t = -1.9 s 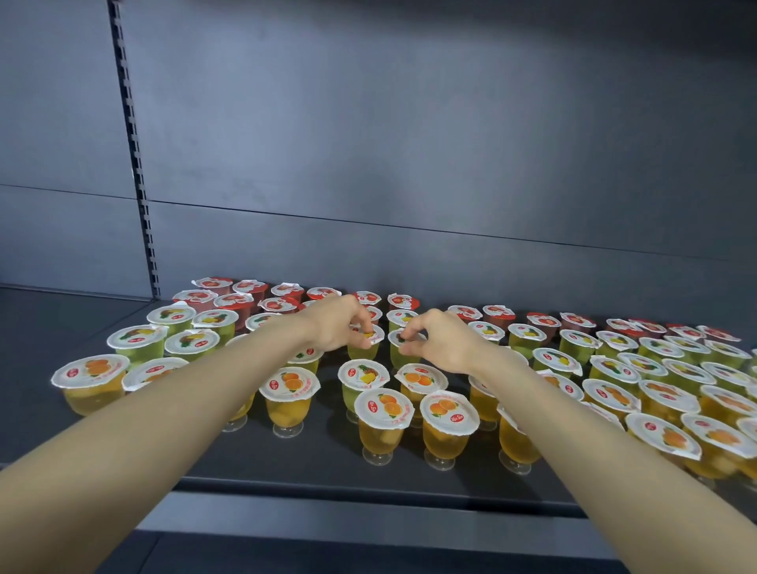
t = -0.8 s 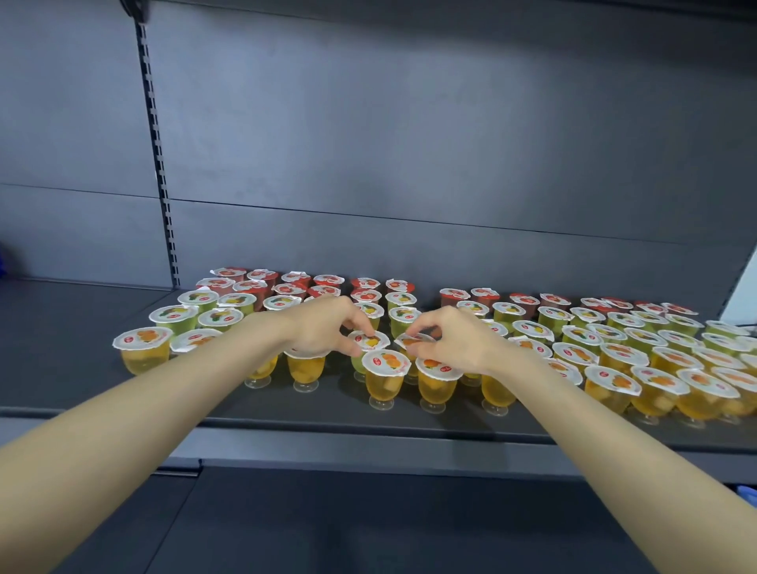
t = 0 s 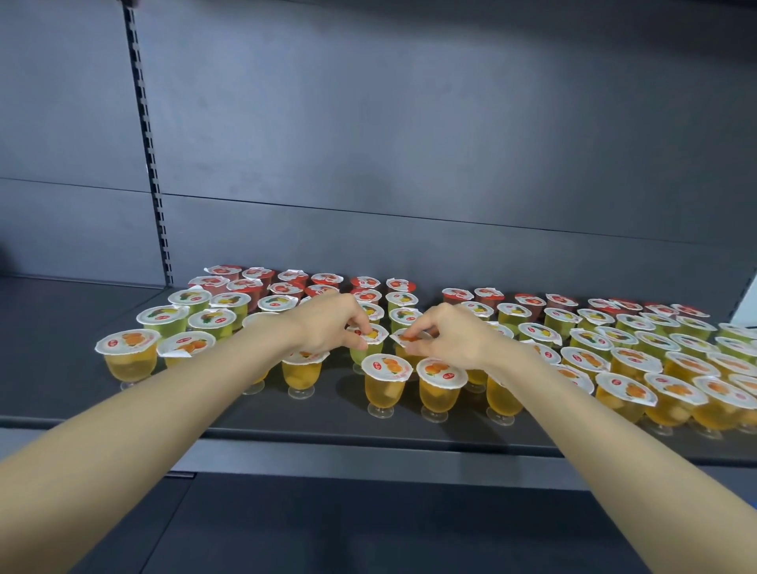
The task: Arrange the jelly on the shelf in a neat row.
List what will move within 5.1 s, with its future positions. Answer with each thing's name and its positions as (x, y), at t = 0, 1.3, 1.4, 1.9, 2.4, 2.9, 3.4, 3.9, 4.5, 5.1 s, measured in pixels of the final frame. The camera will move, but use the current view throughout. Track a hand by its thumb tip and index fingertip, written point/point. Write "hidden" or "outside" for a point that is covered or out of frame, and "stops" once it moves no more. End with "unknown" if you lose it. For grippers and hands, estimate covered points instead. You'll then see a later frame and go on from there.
orange jelly cup: (386, 381) (386, 381) (386, 381) (386, 381) (385, 382) (370, 374) (371, 371) (371, 371) (372, 370) (363, 369)
orange jelly cup: (440, 387) (440, 387) (440, 387) (440, 387) (438, 385) (417, 376) (415, 375) (413, 375) (412, 373) (407, 370)
left hand: (370, 339)/(376, 326) (371, 336)/(375, 323) (372, 333)/(374, 324) (387, 354)/(389, 328) (391, 399)/(406, 358) (365, 395)/(378, 357) (365, 394)/(378, 354) (364, 395)/(377, 353) (375, 386)/(389, 340) (371, 382)/(377, 342)
right hand: (405, 340)/(395, 328) (401, 337)/(397, 326) (400, 337)/(397, 327) (432, 352)/(422, 329) (439, 398)/(429, 358) (418, 386)/(408, 349) (416, 385)/(408, 349) (414, 383)/(406, 348) (411, 385)/(405, 347) (436, 380)/(425, 346)

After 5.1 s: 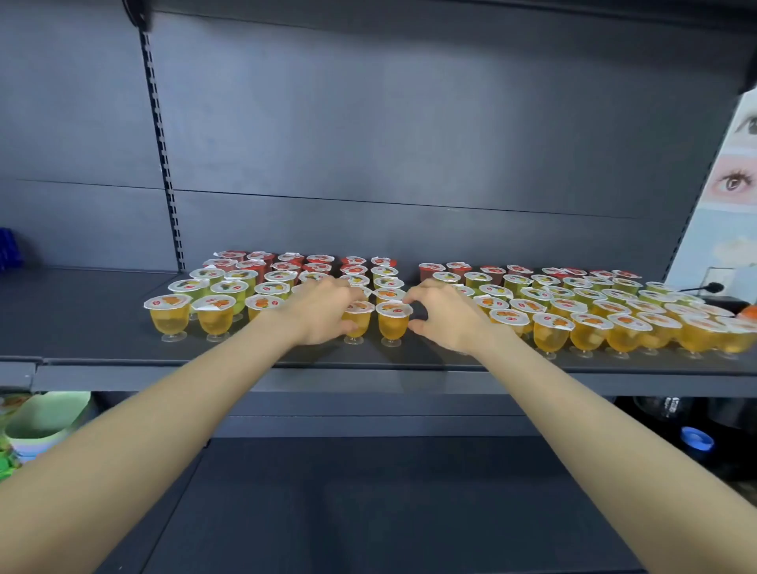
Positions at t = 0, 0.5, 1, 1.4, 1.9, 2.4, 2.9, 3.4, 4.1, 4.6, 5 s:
red jelly cup: (459, 267) (459, 267) (459, 267) (459, 265) (455, 267) (443, 266) stops
green jelly cup: (446, 278) (446, 278) (446, 278) (446, 278) (446, 278) (446, 278) (446, 278) (446, 278) (446, 278) (448, 279) (429, 278)
left hand: (360, 321)/(364, 293) (416, 259)/(417, 239) (434, 254)/(429, 239) (443, 263)/(434, 260) (444, 264)/(439, 264) (423, 259)/(418, 261) (418, 266)/(413, 263) (419, 265)/(411, 261) (444, 258)/(441, 256) (460, 273)/(453, 272) (440, 273)/(433, 267)
right hand: (409, 318)/(401, 295) (475, 261)/(466, 243) (470, 251)/(462, 238) (454, 262)/(453, 259) (453, 264)/(449, 260) (441, 263)/(437, 257) (440, 262)/(436, 256) (439, 262)/(436, 258) (459, 258)/(453, 251) (467, 274)/(461, 269) (455, 274)/(452, 268)

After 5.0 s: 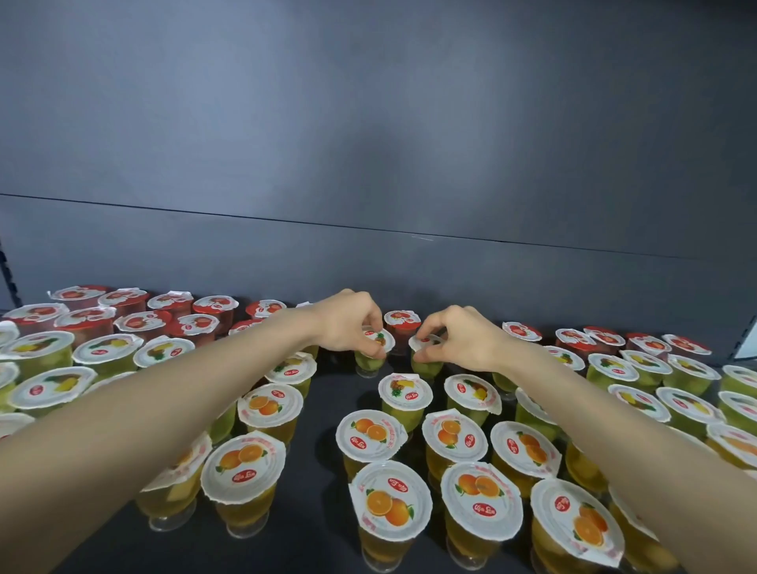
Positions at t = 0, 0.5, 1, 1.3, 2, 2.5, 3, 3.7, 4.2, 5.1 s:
green jelly cup: (373, 350) (356, 351) (356, 351) (355, 351) hidden hidden hidden (357, 343) stops
green jelly cup: (427, 354) (406, 353) stops
green jelly cup: (405, 399) (405, 399) (405, 399) (405, 399) (404, 400) (379, 362) (345, 360) (356, 382) (356, 383) (350, 385)
green jelly cup: (472, 399) (472, 399) (472, 399) (472, 399) (468, 397) (456, 366) (423, 360) (407, 380) (405, 384) (403, 386)
left hand: (388, 346)/(382, 331) (369, 348)/(365, 335) (368, 346)/(361, 336) (366, 346)/(369, 331) (420, 408)/(424, 378) (400, 346)/(403, 329) (365, 347)/(365, 332) (370, 385)/(369, 347) (370, 385)/(369, 360) (373, 368)/(365, 356)
right hand: (412, 348)/(411, 334) (395, 349)/(393, 334) (395, 351)/(392, 333) (405, 346)/(398, 327) (457, 401)/(450, 365) (445, 350)/(437, 332) (408, 343)/(408, 324) (393, 378)/(395, 355) (392, 383)/(394, 363) (400, 377)/(400, 358)

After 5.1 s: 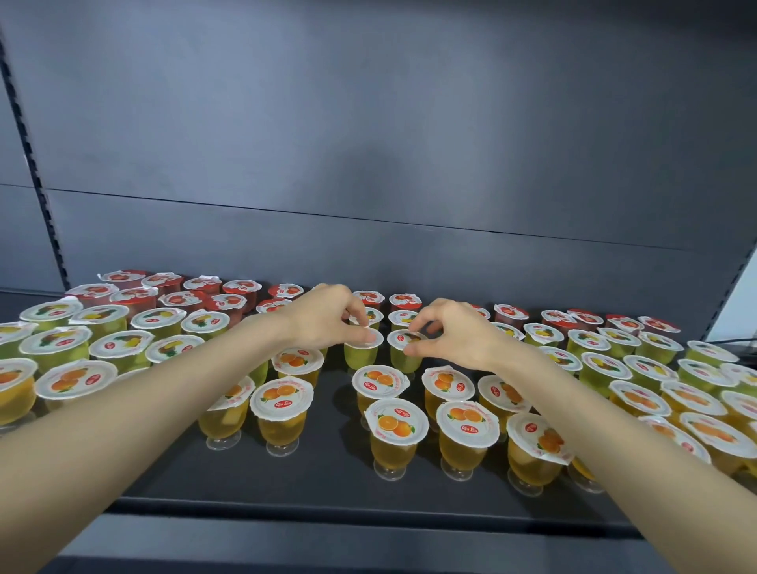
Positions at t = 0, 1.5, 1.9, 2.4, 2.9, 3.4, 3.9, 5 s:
orange jelly cup: (380, 387) (356, 374) (356, 374) (359, 377) (359, 370) stops
orange jelly cup: (447, 389) (413, 376) stops
orange jelly cup: (395, 436) (395, 436) (395, 436) (395, 436) (395, 436) (394, 430) (368, 423) (363, 412)
orange jelly cup: (466, 437) (466, 437) (466, 437) (466, 437) (466, 437) (463, 435) (429, 431) (420, 421)
left hand: (381, 331)/(374, 323) (365, 372)/(367, 348) (368, 373)/(364, 353) (368, 377)/(368, 355) (393, 401)/(397, 375) (404, 467)/(410, 404) (377, 458)/(373, 402) (365, 445)/(362, 394)
right hand: (403, 339)/(404, 326) (392, 369)/(392, 347) (401, 375)/(398, 358) (408, 378)/(402, 359) (441, 387)/(429, 373) (454, 458)/(445, 402) (416, 449)/(415, 399) (406, 441)/(405, 395)

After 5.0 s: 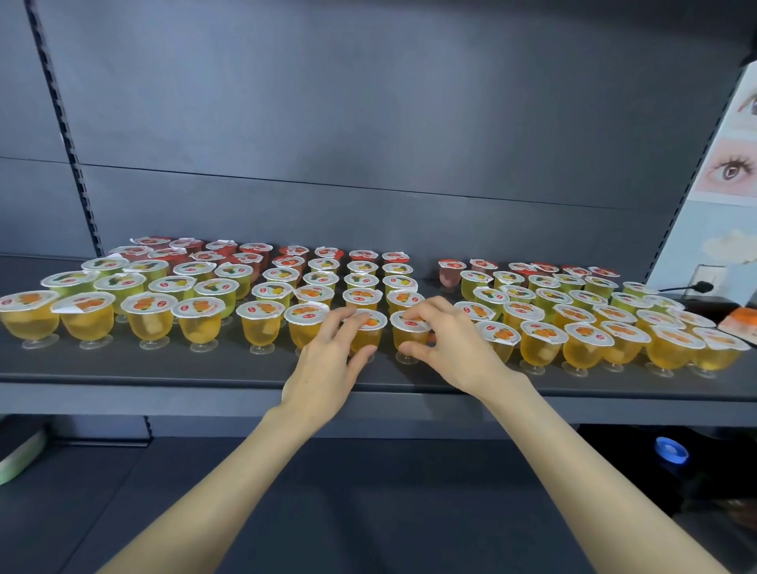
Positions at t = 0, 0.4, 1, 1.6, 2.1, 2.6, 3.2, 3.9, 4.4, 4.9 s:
orange jelly cup: (367, 330) (367, 330) (368, 327) (367, 328) (332, 350) stops
red jelly cup: (451, 272) (451, 272) (451, 272) (451, 272) (451, 272) (451, 272) (450, 271) (430, 262) stops
red jelly cup: (483, 266) (483, 266) (483, 266) (483, 266) (483, 266) (483, 266) (481, 264) (458, 260) stops
left hand: (371, 344)/(367, 311) (370, 344)/(364, 310) (368, 343)/(367, 308) (365, 341)/(367, 306) (374, 322)/(376, 298) (453, 246)/(454, 225) (461, 263)/(455, 251) (439, 261)/(437, 252) (440, 266)/(435, 257) (442, 262)/(428, 257)
right hand: (400, 340)/(399, 310) (399, 342)/(397, 311) (406, 344)/(398, 308) (405, 346)/(396, 308) (453, 329)/(447, 304) (513, 257)/(509, 237) (479, 263)/(477, 249) (456, 261)/(452, 252) stops

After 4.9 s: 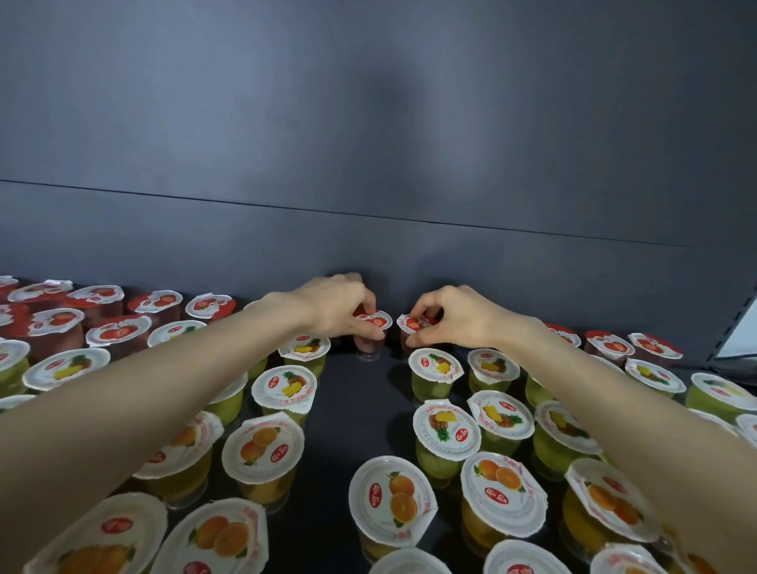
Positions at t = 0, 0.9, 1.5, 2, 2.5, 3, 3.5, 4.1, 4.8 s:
green jelly cup: (435, 373) (435, 375) (370, 363) (365, 367) (369, 367) (381, 380) stops
green jelly cup: (493, 372) (491, 370) (434, 366) (427, 369) (425, 368) (430, 364) stops
green jelly cup: (446, 439) (446, 439) (446, 439) (446, 439) (446, 439) (446, 439) (445, 442) (417, 424) (368, 407)
green jelly cup: (502, 423) (502, 423) (502, 423) (502, 423) (502, 423) (502, 423) (499, 422) (486, 413) (437, 414)
left hand: (386, 330)/(371, 316) (452, 382)/(450, 355) (386, 364)/(387, 329) (380, 369)/(379, 340) (387, 369)/(380, 339) (409, 363)/(408, 327) (475, 445)/(478, 400) (437, 438)/(445, 401) (383, 421)/(388, 383)
right hand: (404, 337)/(407, 317) (473, 381)/(463, 349) (416, 370)/(412, 342) (412, 372)/(408, 342) (412, 371)/(410, 342) (459, 367)/(450, 338) (504, 414)/(488, 372) (475, 421)/(462, 390) (427, 413)/(421, 388)

